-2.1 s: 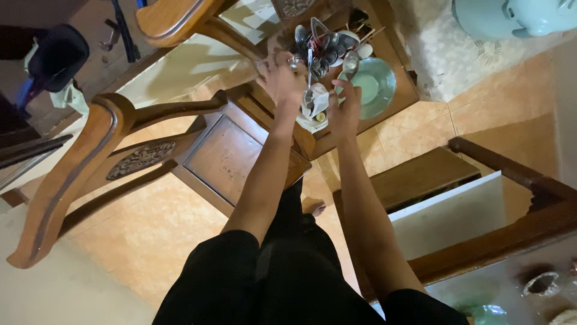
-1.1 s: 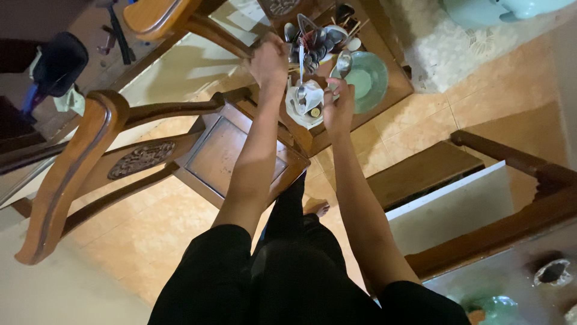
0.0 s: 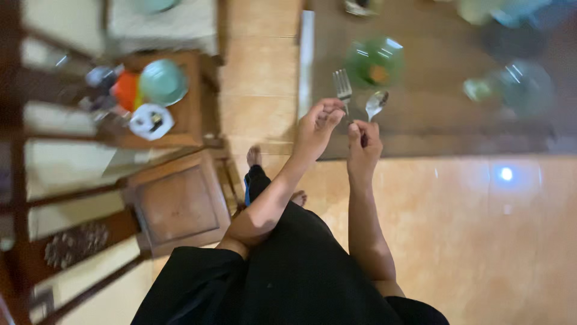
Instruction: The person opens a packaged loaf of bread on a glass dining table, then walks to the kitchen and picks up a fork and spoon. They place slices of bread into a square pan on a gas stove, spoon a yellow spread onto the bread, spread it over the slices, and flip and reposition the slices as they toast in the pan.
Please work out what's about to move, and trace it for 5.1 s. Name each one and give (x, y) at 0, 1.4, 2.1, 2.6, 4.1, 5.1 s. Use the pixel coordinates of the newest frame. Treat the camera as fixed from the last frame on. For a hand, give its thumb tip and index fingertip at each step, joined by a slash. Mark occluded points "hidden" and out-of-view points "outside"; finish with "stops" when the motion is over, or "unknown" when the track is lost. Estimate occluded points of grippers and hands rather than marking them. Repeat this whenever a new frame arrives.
metal spoon: (373, 108) outside outside outside outside outside
metal fork: (343, 93) outside outside outside outside outside
left hand: (341, 112)/(342, 103) outside outside outside outside outside
right hand: (354, 126)/(352, 125) outside outside outside outside outside

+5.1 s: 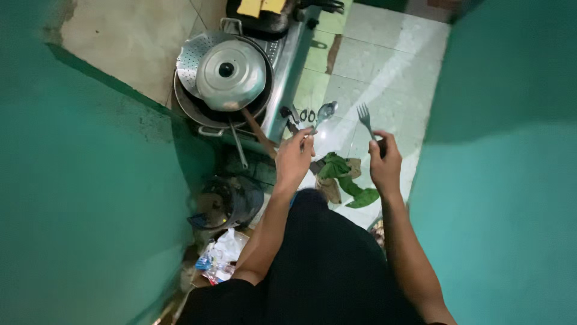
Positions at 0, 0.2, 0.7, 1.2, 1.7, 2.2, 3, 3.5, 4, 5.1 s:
metal spoon: (320, 118) (316, 70) (286, 12) (281, 5) (275, 15) (273, 2) (288, 10) (275, 16) outside outside
metal fork: (368, 125) (365, 67) outside outside outside outside outside outside outside outside
slice of bread: hidden hidden (275, 4) (275, 4) (275, 4) outside (283, 3) (277, 16) (280, 22) (280, 22)
slice of bread: (273, 5) (273, 5) (273, 5) (273, 5) (273, 5) (273, 5) (273, 5) (273, 5) (273, 5) outside
left hand: (311, 140)/(312, 134) (307, 87)/(306, 80) (284, 19)/(282, 17) (286, 13)/(282, 15) (285, 22)/(280, 25) (282, 8)/(280, 10) (295, 12)/(295, 16) (286, 21)/(287, 25) (275, 0)/(276, 5) outside/(270, 0)
right hand: (373, 141)/(375, 134) (374, 83)/(374, 75) outside outside outside outside outside outside outside outside

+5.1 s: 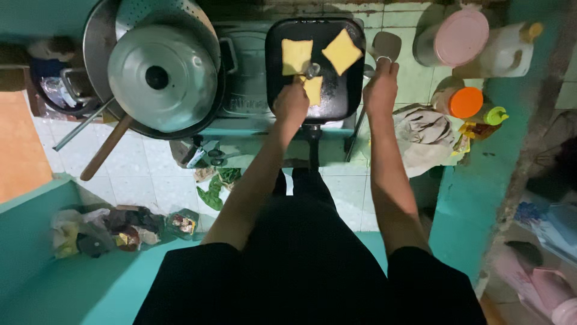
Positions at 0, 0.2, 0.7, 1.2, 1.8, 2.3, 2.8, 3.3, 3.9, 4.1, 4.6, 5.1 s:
metal spoon: (309, 73) (319, 73) (298, 66) (274, 70) (267, 65) (271, 55) (270, 73) (281, 76) (279, 83) (283, 92) (251, 139) (306, 167)
metal fork: (371, 56) (365, 62) (348, 72) (320, 64) (311, 71) (317, 65) (344, 69) (347, 75) (333, 54) (328, 55) (260, 136) (309, 172)
slice of bread: (342, 51) (340, 53) (332, 57) (332, 55) (332, 55) (332, 55) (332, 55) (327, 58) (325, 63) (327, 69) stops
left hand: (302, 90)/(300, 87) (313, 90)/(311, 85) (293, 86)/(291, 82) (278, 84)/(270, 81) (267, 87)/(266, 78) (272, 74)/(268, 66) (269, 94)/(265, 85) (278, 100)/(276, 90) (274, 100)/(275, 98) (275, 112)/(276, 106) (258, 152)/(258, 144) (306, 182)/(306, 173)
right hand: (378, 76)/(379, 62) (373, 82)/(374, 67) (355, 83)/(353, 78) (333, 69)/(331, 67) (330, 88)/(324, 77) (325, 82)/(327, 74) (350, 91)/(346, 73) (357, 95)/(355, 82) (351, 79)/(348, 55) (346, 91)/(342, 69) (269, 157)/(268, 150) (305, 196)/(308, 191)

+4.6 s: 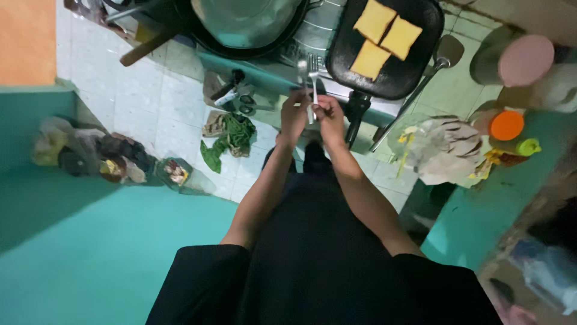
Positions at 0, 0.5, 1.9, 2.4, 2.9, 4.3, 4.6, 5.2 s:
metal spoon: (304, 83) (354, 125) (419, 172) (439, 167) (375, 158) (318, 114) (314, 113) (295, 116)
metal fork: (315, 83) (357, 128) (420, 171) (440, 167) (376, 156) (323, 110) (320, 107) (302, 115)
clear glass plate: (428, 149) (428, 149) (416, 138) (416, 141) (382, 117) (340, 83) (333, 87) (321, 100)
yellow-green knife: (403, 155) (403, 155) (406, 160) (408, 168) (373, 160) (332, 141) (334, 145) (324, 133)
left hand: (306, 99)/(309, 92) (346, 141)/(349, 134) (405, 149)/(401, 145) (389, 152)/(389, 146) (351, 142)/(347, 133) (298, 117)/(297, 105) (291, 113)/(291, 102) (276, 104)/(281, 96)
right hand: (315, 107)/(317, 100) (343, 154)/(348, 149) (410, 186)/(412, 186) (435, 189)/(437, 188) (393, 180)/(393, 175) (333, 171)/(347, 160) (344, 177)/(346, 164) (346, 162)/(345, 153)

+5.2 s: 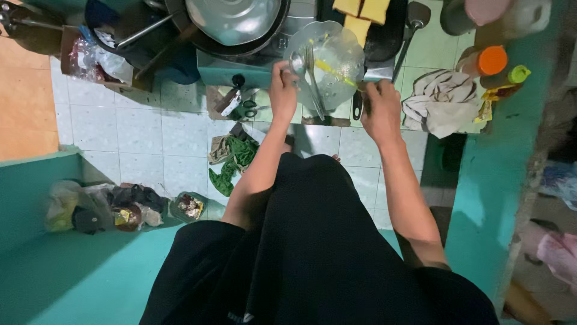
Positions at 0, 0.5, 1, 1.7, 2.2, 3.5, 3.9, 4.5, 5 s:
metal spoon: (306, 79) (301, 69) (313, 58) (361, 42) hidden outside outside outside outside
metal fork: (313, 77) (307, 65) (321, 57) (358, 36) (354, 40) outside outside outside outside
clear glass plate: (324, 65) (320, 55) (335, 55) (335, 52) (333, 50) outside outside (332, 1) outside
yellow-green knife: (340, 76) (340, 67) (323, 41) (362, 24) (348, 42) (400, 2) (395, 1) (398, 1) (365, 2)
left hand: (286, 72)/(289, 64) (284, 56)/(285, 49) (298, 62)/(299, 53) (299, 57)/(300, 49) (298, 58)/(299, 49) (300, 13)/(296, 9) (321, 11)/(311, 5) (313, 27)/(306, 20) (314, 29)/(307, 22)
right hand: (367, 98)/(365, 88) (359, 92)/(356, 84) (317, 80)/(333, 73) (362, 62)/(368, 61) (360, 66)/(368, 69) (410, 26)/(412, 12) (408, 15)/(405, 7) (412, 17)/(409, 8) (380, 27)/(379, 13)

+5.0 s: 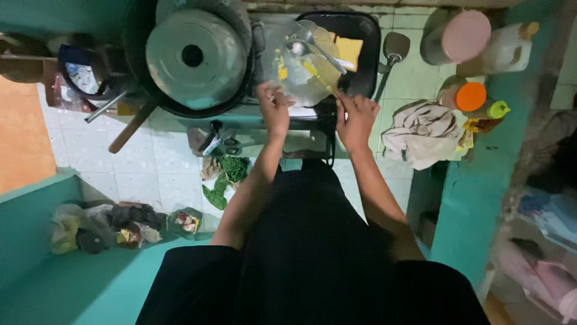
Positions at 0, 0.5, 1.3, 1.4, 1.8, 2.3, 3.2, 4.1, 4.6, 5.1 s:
metal spoon: (312, 54) (287, 54) (277, 56) (278, 57) (282, 60) (291, 60) (302, 65) (281, 51) (292, 58) (317, 53)
metal fork: (321, 51) (290, 46) (280, 51) (281, 52) (285, 55) (295, 55) (306, 70) (283, 59) (293, 67) (318, 61)
clear glass plate: (301, 62) (278, 66) (268, 67) (268, 68) (272, 69) (279, 70) (288, 73) (270, 59) (279, 68) (303, 60)
yellow-green knife: (323, 81) (296, 96) (340, 104) (334, 101) (336, 78) (350, 88) (307, 105) (346, 94) (339, 89) (359, 86)
left hand: (279, 92)/(272, 85) (264, 101)/(256, 94) (259, 102)/(250, 96) (259, 104)/(250, 98) (260, 103)/(251, 98) (268, 102)/(258, 98) (274, 102)/(266, 99) (259, 94)/(251, 91) (266, 102)/(255, 95) (286, 87)/(279, 80)
right hand: (339, 104)/(336, 93) (313, 117)/(310, 105) (349, 116)/(346, 107) (349, 117)/(342, 106) (352, 93)/(346, 83) (368, 108)/(361, 94) (328, 123)/(322, 114) (363, 114)/(361, 106) (362, 116)/(355, 97) (374, 111)/(370, 94)

